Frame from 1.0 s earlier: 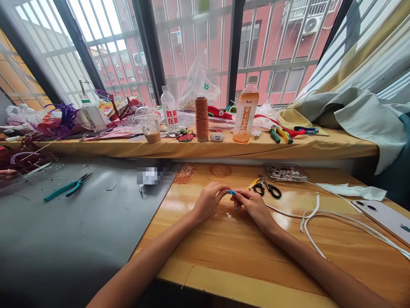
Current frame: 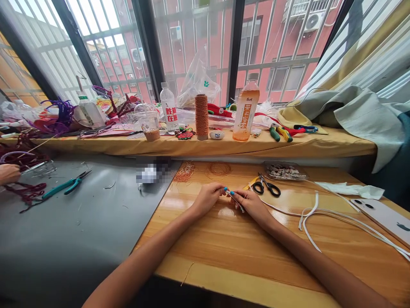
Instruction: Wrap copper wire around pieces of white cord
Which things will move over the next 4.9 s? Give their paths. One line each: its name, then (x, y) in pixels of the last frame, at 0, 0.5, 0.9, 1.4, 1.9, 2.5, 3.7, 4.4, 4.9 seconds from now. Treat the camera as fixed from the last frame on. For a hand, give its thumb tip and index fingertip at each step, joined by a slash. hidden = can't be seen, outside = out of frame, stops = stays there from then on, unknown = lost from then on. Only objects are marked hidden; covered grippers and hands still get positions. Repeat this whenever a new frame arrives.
short white cord pieces wrapped with copper wire: (231, 195) (227, 196) (234, 198) (229, 190) (230, 187) (233, 187) (227, 201) (226, 201) (225, 196)
left hand: (225, 189)/(229, 192) (225, 193)/(228, 195) (238, 200)/(237, 191) (228, 187)/(233, 185) (229, 189)/(230, 184) (232, 194)/(233, 189) (223, 193)/(220, 195) (221, 192)/(221, 195) (222, 195)/(222, 198)
right hand: (230, 192)/(232, 202) (230, 197)/(230, 207) (231, 198)/(230, 205) (232, 194)/(232, 203) (234, 190)/(227, 186) (238, 185)/(236, 188) (232, 195)/(230, 203) (229, 194)/(230, 202) (228, 191)/(228, 199)

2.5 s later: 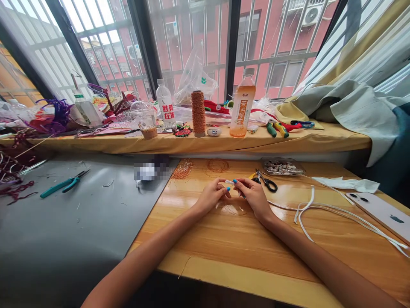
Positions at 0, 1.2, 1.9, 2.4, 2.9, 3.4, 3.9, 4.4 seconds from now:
short white cord pieces wrapped with copper wire: (230, 182) (224, 196) (223, 197) (222, 191) (227, 185) (226, 187) (226, 186) (231, 194)
left hand: (229, 189)/(230, 184) (221, 189)/(217, 191) (218, 188)/(219, 191) (220, 191)/(219, 194) (223, 196)/(225, 197) (223, 191)/(223, 193) (222, 189)/(225, 182) (223, 195)/(226, 199)
right hand: (234, 180)/(233, 184) (229, 191)/(227, 199) (226, 189)/(227, 198) (225, 187)/(225, 194) (229, 180)/(229, 189) (227, 185)/(225, 193) (228, 181)/(227, 188) (229, 181)/(227, 186)

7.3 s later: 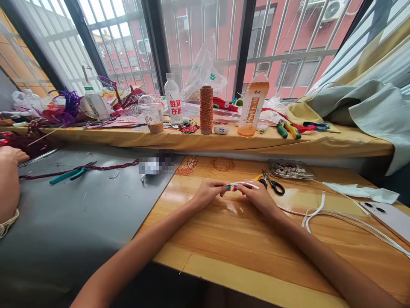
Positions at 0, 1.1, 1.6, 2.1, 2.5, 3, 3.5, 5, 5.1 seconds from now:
short white cord pieces wrapped with copper wire: (243, 183) (228, 191) (229, 193) (240, 196) (237, 192) (229, 188) (241, 190) (235, 190) (235, 190)
left hand: (229, 189)/(227, 198) (221, 193)/(224, 194) (221, 198)/(225, 198) (226, 193)/(234, 191) (230, 191)/(235, 192) (226, 189)/(227, 196) (225, 190)/(230, 193) (224, 183)/(230, 178) (223, 183)/(230, 177)
right hand: (237, 185)/(235, 193) (231, 190)/(232, 197) (231, 189)/(233, 197) (230, 191)/(239, 198) (232, 186)/(232, 193) (233, 189)/(227, 193) (235, 184)/(232, 188) (231, 184)/(227, 187) (232, 184)/(228, 187)

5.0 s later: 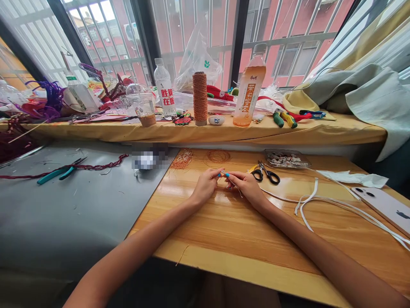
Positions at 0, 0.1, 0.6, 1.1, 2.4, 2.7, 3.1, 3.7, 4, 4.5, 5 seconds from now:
short white cord pieces wrapped with copper wire: (231, 181) (231, 181) (224, 173) (224, 175) (223, 178) (223, 178) (223, 178) (225, 176) (223, 177) (227, 190) (221, 188)
left hand: (220, 175)/(226, 169) (219, 175)/(226, 169) (219, 175)/(222, 173) (221, 177)/(225, 176) (222, 177)/(224, 175) (223, 177)/(224, 176) (222, 177)/(224, 176) (216, 178)/(222, 177) (214, 180)/(220, 180) (218, 182)/(219, 181) (219, 183)/(218, 184)
right hand: (227, 175)/(223, 178) (228, 175)/(224, 179) (228, 174)/(223, 176) (226, 175)/(223, 180) (227, 178)/(220, 175) (227, 177)/(221, 177) (227, 177)/(222, 178) (232, 176)/(230, 177) (232, 176)/(230, 177) (230, 181)/(226, 180) (228, 183)/(230, 187)

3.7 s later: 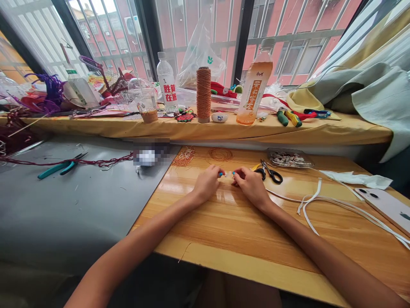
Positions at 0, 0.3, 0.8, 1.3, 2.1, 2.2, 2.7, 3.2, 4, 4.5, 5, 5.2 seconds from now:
short white cord pieces wrapped with copper wire: (227, 175) (226, 175) (229, 188) (223, 186) (240, 182) (237, 182) (231, 184) (225, 180) (226, 184) (231, 182) (215, 184) (211, 184)
left hand: (218, 176)/(225, 175) (217, 178)/(223, 178) (221, 180)/(221, 179) (221, 181)/(221, 182) (230, 175)/(232, 178) (230, 168)/(230, 174) (228, 167)/(229, 170) (229, 168)/(227, 173) stops
right hand: (235, 174)/(233, 175) (235, 174)/(232, 175) (233, 179)/(228, 178) (230, 181)/(232, 185) (236, 169)/(235, 175) (233, 171)/(235, 178) (231, 172)/(233, 180) (236, 169)/(233, 171) (224, 175)/(222, 184) (224, 181)/(226, 189) (227, 187)/(228, 192) (225, 189)/(227, 192)

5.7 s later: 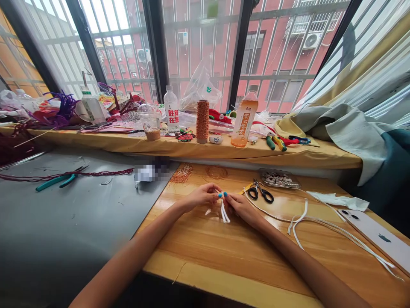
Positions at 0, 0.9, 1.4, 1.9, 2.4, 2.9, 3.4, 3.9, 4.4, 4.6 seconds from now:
short white cord pieces wrapped with copper wire: (224, 210) (228, 209) (229, 204) (230, 205) (230, 207) (230, 206) (232, 193) (214, 184) (207, 173) (204, 171)
black-handled scissors: (259, 192) (259, 192) (259, 192) (259, 192) (259, 192) (259, 192) (259, 192) (262, 197) (265, 200) (259, 194)
left hand: (222, 197)/(222, 194) (220, 200)/(223, 195) (221, 198)/(227, 199) (220, 197)/(226, 197) (220, 200)/(226, 204) (219, 201)/(223, 212) (228, 202)/(230, 196) (218, 186)/(220, 190) (208, 177)/(211, 178) (207, 177)/(209, 175)
right hand: (224, 195)/(227, 209) (225, 193)/(225, 203) (230, 186)/(228, 191) (225, 192)/(224, 199) (229, 194)/(229, 202) (231, 193)/(232, 200) (235, 183)/(231, 190) (245, 182)/(244, 181) (262, 200)/(265, 203) (259, 195)/(252, 191)

